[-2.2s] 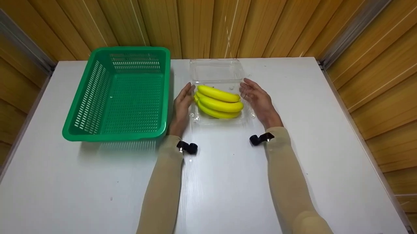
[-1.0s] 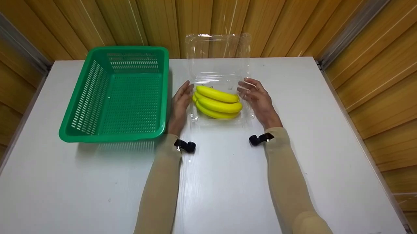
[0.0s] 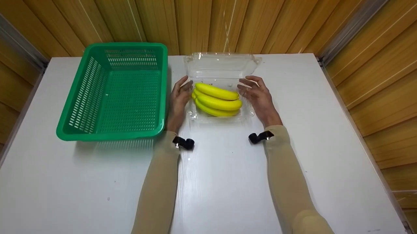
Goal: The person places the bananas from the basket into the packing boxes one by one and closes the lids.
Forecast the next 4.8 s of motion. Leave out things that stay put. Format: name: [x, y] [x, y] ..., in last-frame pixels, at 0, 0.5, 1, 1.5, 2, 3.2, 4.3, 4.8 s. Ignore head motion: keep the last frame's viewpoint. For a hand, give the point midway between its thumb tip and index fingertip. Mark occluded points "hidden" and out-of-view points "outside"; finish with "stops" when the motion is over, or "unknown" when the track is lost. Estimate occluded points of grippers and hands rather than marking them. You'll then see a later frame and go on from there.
left hand: [191, 86] [190, 86] [191, 89] [191, 95] [192, 102] stops
right hand: [250, 85] [250, 83] [252, 83] [253, 88] [256, 95] [254, 99] stops

